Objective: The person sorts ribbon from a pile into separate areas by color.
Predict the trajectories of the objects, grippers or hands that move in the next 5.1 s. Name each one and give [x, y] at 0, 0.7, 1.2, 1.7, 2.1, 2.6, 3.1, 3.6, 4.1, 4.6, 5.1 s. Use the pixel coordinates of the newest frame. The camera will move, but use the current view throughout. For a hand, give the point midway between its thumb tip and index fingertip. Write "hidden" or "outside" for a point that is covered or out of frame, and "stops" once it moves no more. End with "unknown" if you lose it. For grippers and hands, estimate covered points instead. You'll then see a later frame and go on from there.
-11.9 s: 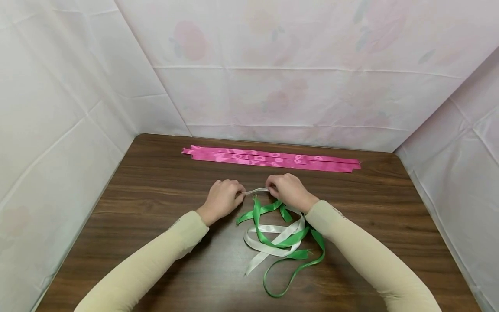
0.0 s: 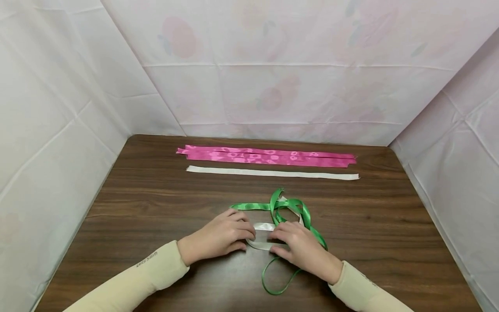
white satin ribbon: [266, 227] [264, 229] [264, 231] [262, 232] [264, 238] [266, 231] [269, 223] [270, 209] [270, 198] [268, 191] [269, 185]
left hand: [244, 247] [244, 247] [244, 247] [245, 243] [245, 238] [244, 231] [238, 224] [228, 216] [216, 206] [208, 195] [202, 187]
right hand: [262, 246] [261, 252] [262, 256] [264, 253] [270, 244] [275, 237] [285, 227] [297, 213] [308, 200] [315, 193] [326, 189]

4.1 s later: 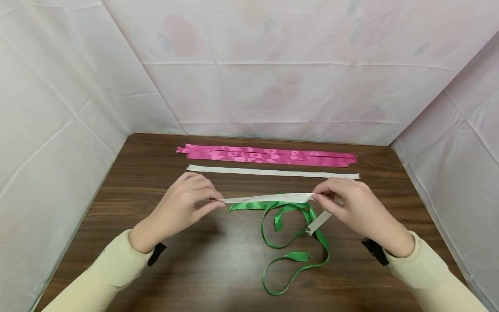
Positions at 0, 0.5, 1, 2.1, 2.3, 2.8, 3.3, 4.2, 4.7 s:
white satin ribbon: [271, 198] [269, 190] [270, 185] stops
left hand: [216, 205] [208, 194] [203, 186] [189, 183] [185, 182] [180, 183] [185, 178] [189, 173] [190, 174]
right hand: [309, 200] [316, 193] [327, 188] [333, 188] [337, 187] [344, 185] [347, 185] [340, 179] [337, 181]

